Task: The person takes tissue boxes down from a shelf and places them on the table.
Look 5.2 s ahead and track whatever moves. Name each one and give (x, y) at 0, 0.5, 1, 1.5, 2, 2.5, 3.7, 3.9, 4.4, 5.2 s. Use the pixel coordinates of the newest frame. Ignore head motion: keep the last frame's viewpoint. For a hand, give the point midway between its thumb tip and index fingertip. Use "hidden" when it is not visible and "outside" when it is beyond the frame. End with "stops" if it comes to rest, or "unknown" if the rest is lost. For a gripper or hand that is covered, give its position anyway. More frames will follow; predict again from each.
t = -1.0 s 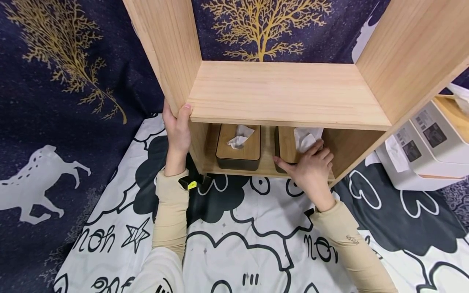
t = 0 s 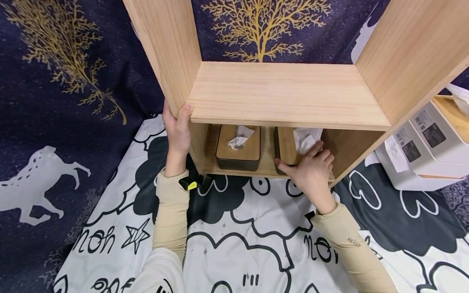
black tissue box with wooden lid: (298, 147) (298, 147) (299, 148) (299, 150) (299, 152) (299, 153) (298, 157) stops
right hand: (299, 152) (299, 153) (300, 156) (300, 158) (301, 160) (302, 163) (307, 166) stops

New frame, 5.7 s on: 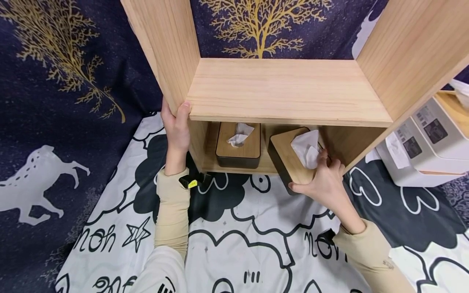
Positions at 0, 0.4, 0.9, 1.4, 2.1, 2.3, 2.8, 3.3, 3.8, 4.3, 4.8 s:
black tissue box with wooden lid: (298, 158) (296, 160) (296, 162) (298, 165) (300, 168) (301, 169) (304, 175) (307, 181) (315, 187) (326, 192) (331, 198)
right hand: (308, 167) (307, 170) (308, 173) (309, 176) (311, 181) (312, 182) (316, 187) (320, 193) (328, 199) (341, 204) (348, 213)

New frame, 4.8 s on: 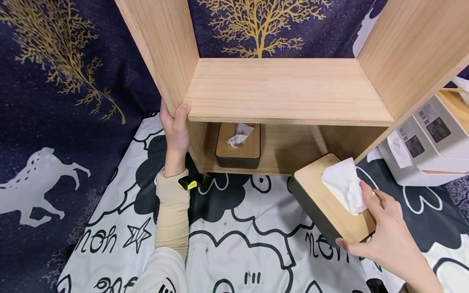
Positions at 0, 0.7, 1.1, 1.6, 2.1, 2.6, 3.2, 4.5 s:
black tissue box with wooden lid: (332, 199) (347, 207) (350, 209) (361, 213) (371, 213) (379, 209) (382, 203) (393, 202)
right hand: (349, 213) (367, 221) (369, 224) (381, 224) (390, 221) (399, 217) (400, 210) (415, 211)

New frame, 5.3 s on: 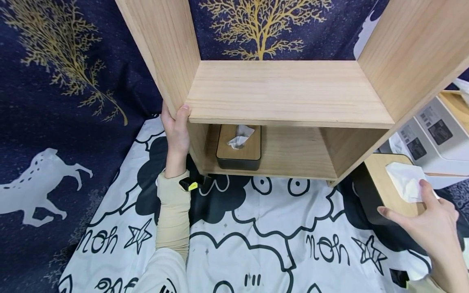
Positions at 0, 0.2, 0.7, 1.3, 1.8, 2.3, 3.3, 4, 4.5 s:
black tissue box with wooden lid: (392, 188) (390, 183) (386, 176) (384, 172) (381, 168) (380, 166) (376, 163) stops
right hand: (405, 194) (402, 188) (397, 181) (392, 174) (388, 170) (383, 168) (376, 165) (374, 162) (373, 160)

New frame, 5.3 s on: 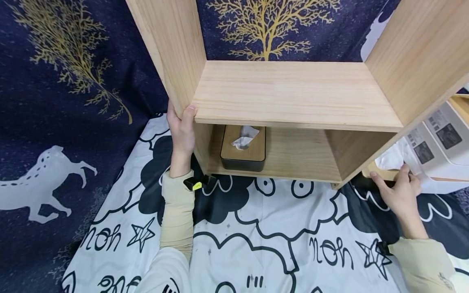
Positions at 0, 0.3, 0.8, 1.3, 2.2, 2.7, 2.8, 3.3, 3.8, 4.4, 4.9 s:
right hand: (387, 174) (397, 175) (393, 187) (364, 191) (323, 199) (307, 188) (303, 186) (290, 175) (277, 171) (260, 157) (253, 153)

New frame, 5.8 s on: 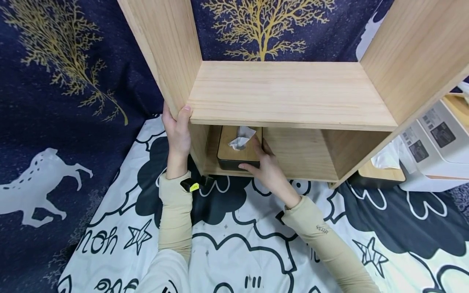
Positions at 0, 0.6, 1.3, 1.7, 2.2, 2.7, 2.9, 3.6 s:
black tissue box with wooden lid: (240, 147) (240, 148) (242, 149) (246, 151) (249, 152) (251, 153) stops
right hand: (246, 150) (247, 150) (250, 152) (253, 154) (258, 156) (262, 159) (263, 160) (266, 161)

